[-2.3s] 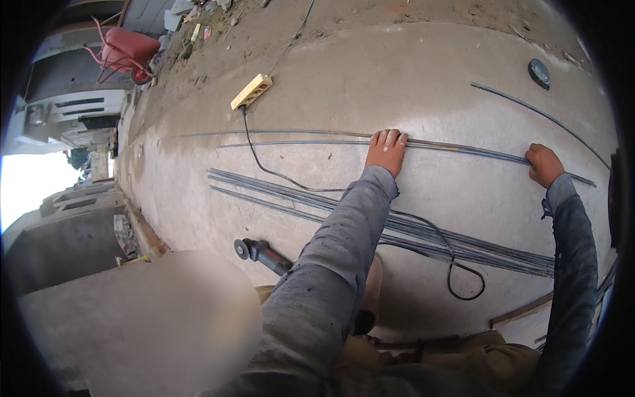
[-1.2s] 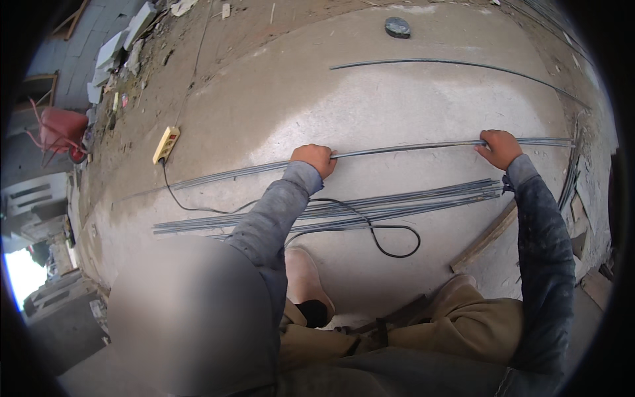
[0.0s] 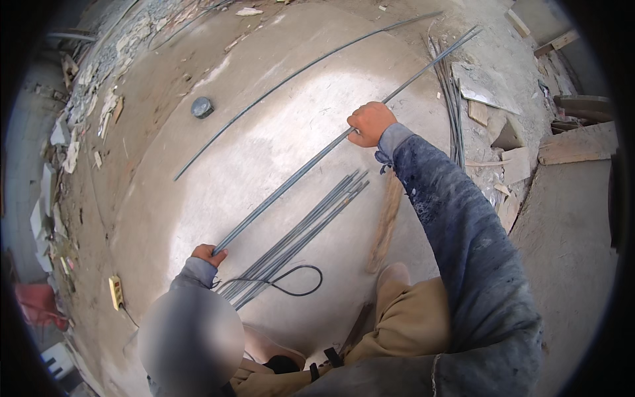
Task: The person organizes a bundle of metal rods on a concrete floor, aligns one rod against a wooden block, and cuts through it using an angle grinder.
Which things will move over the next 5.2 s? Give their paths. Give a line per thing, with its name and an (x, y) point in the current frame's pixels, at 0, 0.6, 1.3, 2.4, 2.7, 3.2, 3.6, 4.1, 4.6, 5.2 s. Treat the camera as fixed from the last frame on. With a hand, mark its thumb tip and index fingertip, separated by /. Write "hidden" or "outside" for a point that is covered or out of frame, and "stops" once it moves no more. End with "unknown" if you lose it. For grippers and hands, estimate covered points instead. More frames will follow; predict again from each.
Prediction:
small bunch of long metal rods: (293, 180) (300, 186) (313, 193) (309, 193) (301, 185) (288, 181) (291, 186) (298, 188) (304, 185) (305, 185)
wooden block: (385, 222) (385, 222) (385, 222) (388, 212) (367, 209) (320, 204) (298, 176) stops
left hand: (227, 252)/(216, 261) (281, 202)/(274, 207) (255, 229)/(248, 226) (383, 260)/(366, 231) (383, 264)/(351, 236) (358, 245)/(328, 237) (326, 217)/(300, 206) (274, 202)/(273, 201) (277, 197)/(277, 203) (281, 201)/(276, 196)
right hand: (352, 134)/(359, 126) (310, 171)/(316, 164) (369, 137)/(368, 132) (368, 132)/(369, 129) (359, 118)/(366, 117) (354, 110)/(361, 110) (352, 121)/(357, 119) (359, 136)/(359, 125) (358, 139)/(359, 128) (353, 145)/(347, 136)

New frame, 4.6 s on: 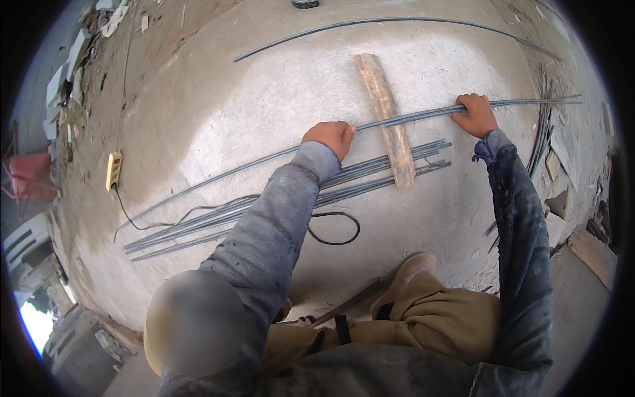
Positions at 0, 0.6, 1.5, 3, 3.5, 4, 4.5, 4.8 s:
left hand: (354, 128)/(346, 134) (356, 134)/(350, 126) (220, 225)/(210, 229) (233, 217)/(221, 219) (235, 226)/(225, 226) stops
right hand: (454, 116)/(460, 106) (448, 118)/(446, 107) (458, 85)/(458, 79) (489, 115)/(493, 114) (394, 121)/(395, 115) (394, 116)/(395, 110) stops

